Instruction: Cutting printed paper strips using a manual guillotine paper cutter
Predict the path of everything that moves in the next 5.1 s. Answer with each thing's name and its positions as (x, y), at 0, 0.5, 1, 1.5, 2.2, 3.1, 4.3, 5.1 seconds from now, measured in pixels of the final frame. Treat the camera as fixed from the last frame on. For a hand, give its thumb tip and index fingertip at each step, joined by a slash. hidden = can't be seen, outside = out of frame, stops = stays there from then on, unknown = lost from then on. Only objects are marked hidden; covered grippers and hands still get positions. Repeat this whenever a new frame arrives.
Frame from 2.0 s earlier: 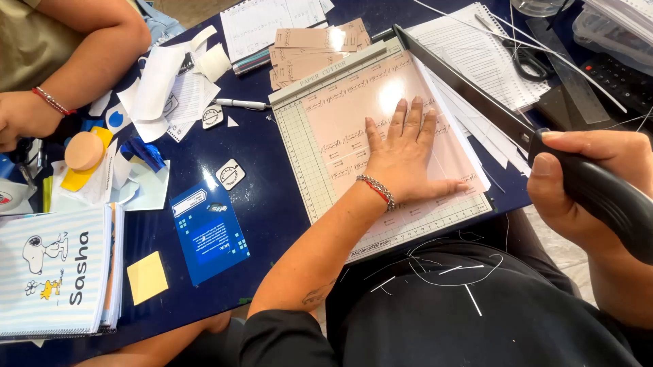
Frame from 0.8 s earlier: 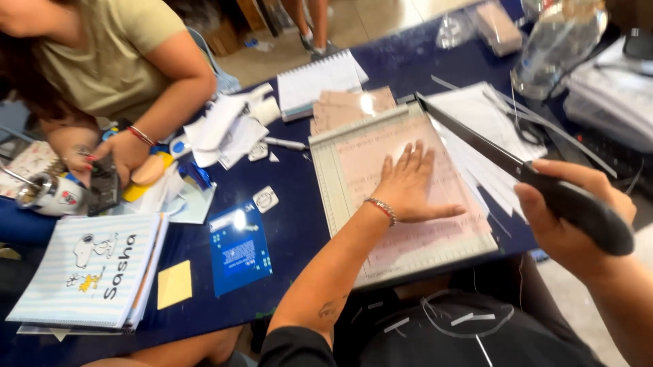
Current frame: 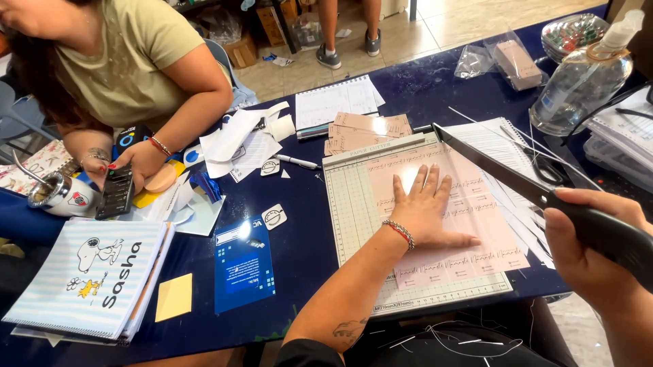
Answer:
black paper cutter blade arm: (546, 199) (544, 210) (544, 215) (544, 214) (545, 220) (547, 223) (501, 247) (544, 223)
right hand: (554, 211)/(566, 195) (553, 227)/(566, 210) (551, 233)/(568, 212) (553, 231)/(566, 213) (555, 238)/(569, 219) (552, 243)/(569, 224) (517, 307)/(533, 298) (554, 243)/(572, 224)

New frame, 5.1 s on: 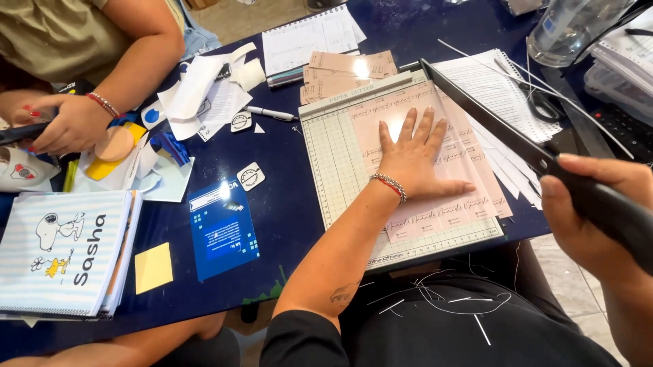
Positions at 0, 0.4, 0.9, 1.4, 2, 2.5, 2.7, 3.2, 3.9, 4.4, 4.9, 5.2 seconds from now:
black paper cutter blade arm: (541, 160) (545, 136) (545, 142) (544, 152) (544, 154) (545, 149) (545, 149) (543, 156) (535, 169) (534, 174) (515, 192) (502, 196)
left hand: (475, 189)/(444, 119) (473, 189)/(443, 120) (473, 189)/(443, 120) (474, 189)/(444, 120) (474, 189)/(444, 120) (474, 189)/(445, 120) (474, 189)/(445, 120) (474, 189)/(444, 120) (474, 183)/(440, 109) (475, 178)/(438, 102) stops
right hand: (549, 181)/(570, 159) (560, 152)/(575, 134) (557, 158)/(574, 139) (555, 168)/(574, 150) (553, 172)/(571, 151) (556, 164)/(574, 146) (558, 164)/(574, 147) (556, 171)/(572, 152) (545, 195)/(569, 176) (543, 199)/(555, 184) (530, 231)/(551, 219) (518, 245)/(533, 241)

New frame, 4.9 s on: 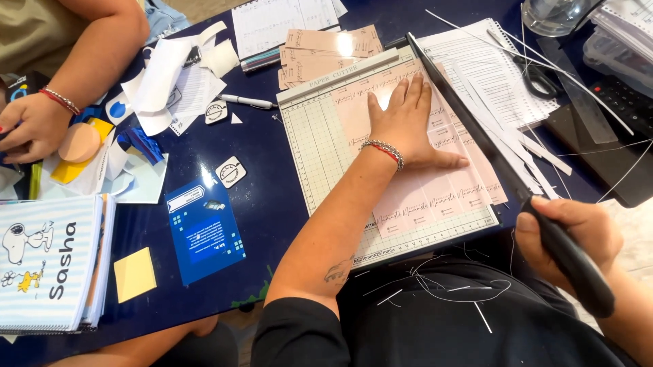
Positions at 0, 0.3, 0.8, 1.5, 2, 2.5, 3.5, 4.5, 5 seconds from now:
black paper cutter blade arm: (508, 175) (494, 179) (481, 174) (496, 176) (496, 175) (495, 175) (490, 174) (498, 172) (496, 174)
right hand: (523, 217)/(545, 203) (511, 229)/(526, 225) (502, 232)/(530, 249) (509, 227)/(523, 222) (511, 228)/(525, 226) (513, 229)/(540, 213) (509, 230)/(530, 221) (512, 225)/(525, 217) (513, 226)/(544, 214)

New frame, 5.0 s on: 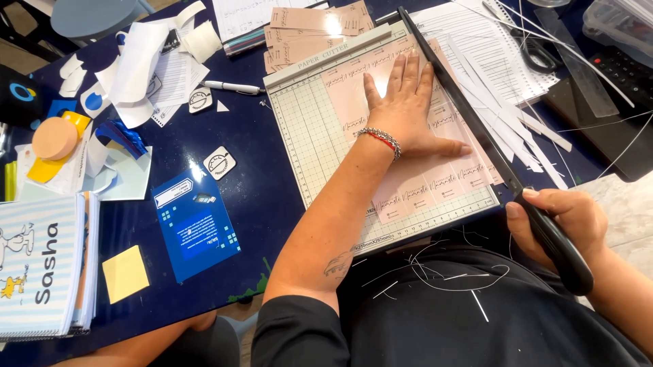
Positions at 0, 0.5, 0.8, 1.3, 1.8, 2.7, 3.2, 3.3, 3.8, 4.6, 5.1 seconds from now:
black paper cutter blade arm: (495, 155) (489, 152) (486, 156) (477, 150) (540, 106) (546, 48) (551, 42) (544, 45) (536, 63) (532, 81) (532, 81)
pink printed sheet: (406, 131) (401, 130) (403, 129) (406, 129) (402, 138) (396, 143) (396, 143) (396, 143) (396, 134) (402, 126) (404, 125)
thin white paper sliver: hidden hidden hidden hidden hidden hidden (415, 269) (400, 257) (393, 253) stops
left hand: (473, 153)/(428, 65) (472, 155)/(427, 65) (472, 155)/(427, 65) (470, 154)/(427, 64) (472, 146)/(430, 63) (493, 26)/(519, 29) (399, 253)/(393, 264) (386, 252)/(373, 281) (412, 171)/(392, 115) (414, 169)/(393, 120) (414, 170)/(394, 120)
right hand: (514, 207)/(545, 193) (511, 210)/(539, 200) (508, 213)/(534, 203) (493, 212)/(527, 233) (561, 143)/(589, 112) (578, 54)/(607, 26) (567, 72)/(590, 23) (565, 72)/(588, 26) (518, 98)/(571, 46) (452, 82)/(454, 97) (432, 91)/(449, 114)

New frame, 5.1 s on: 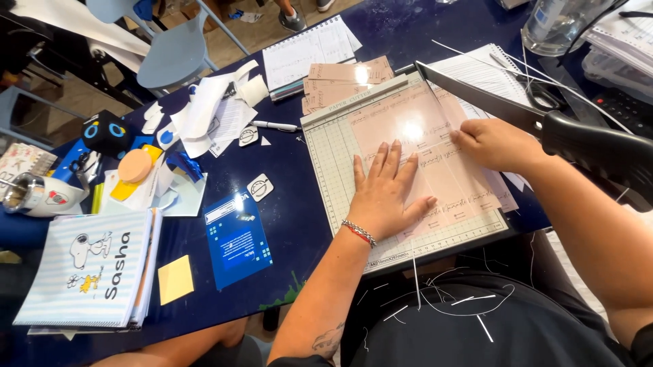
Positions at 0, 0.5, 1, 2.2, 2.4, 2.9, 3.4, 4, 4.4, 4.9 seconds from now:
pink printed sheet: (422, 159) (423, 159) (424, 159) (422, 160) (421, 159) (430, 166) (441, 154) stops
left hand: (434, 198)/(416, 155) (434, 197)/(417, 154) (434, 198)/(416, 155) (434, 198)/(416, 154) (434, 196)/(416, 154) (435, 201)/(422, 153) (456, 173)/(425, 120) stops
right hand: (450, 131)/(468, 151) (515, 90)/(522, 104) (455, 126)/(472, 147) (463, 139)/(471, 155) (495, 118)/(489, 123) (547, 114)/(565, 103) (513, 161)/(563, 80) (546, 133)/(552, 116) (547, 134)/(554, 118) (547, 139)/(555, 121)

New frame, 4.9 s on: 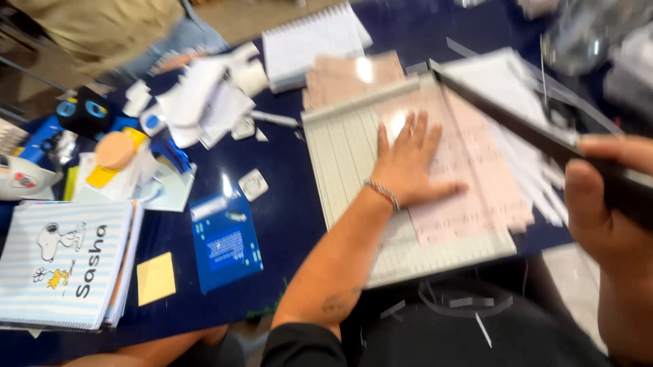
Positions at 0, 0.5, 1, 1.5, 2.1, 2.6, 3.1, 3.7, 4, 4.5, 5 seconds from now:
black paper cutter blade arm: (559, 151) (559, 155) (557, 154) (516, 202) (498, 200) (572, 141) (579, 89) (569, 115) (570, 122) (570, 145) (565, 150)
pink printed sheet: (452, 165) (451, 166) (450, 165) (452, 166) (441, 167) (437, 167) (451, 169) (459, 162) (463, 159) stops
left hand: (469, 186)/(440, 123) (477, 204)/(454, 134) (478, 203)/(454, 133) (480, 206)/(457, 133) (481, 206)/(458, 132) (456, 196)/(427, 123) (466, 203)/(434, 128) unknown
right hand: (581, 167)/(588, 147) (574, 173)/(588, 153) (571, 173)/(585, 151) (520, 248)/(542, 231) (500, 263)/(529, 241) (567, 173)/(611, 134) (579, 109)/(621, 64) (571, 136)/(612, 95) (570, 147)/(609, 108) (568, 168)/(604, 135) (564, 175)/(597, 143)

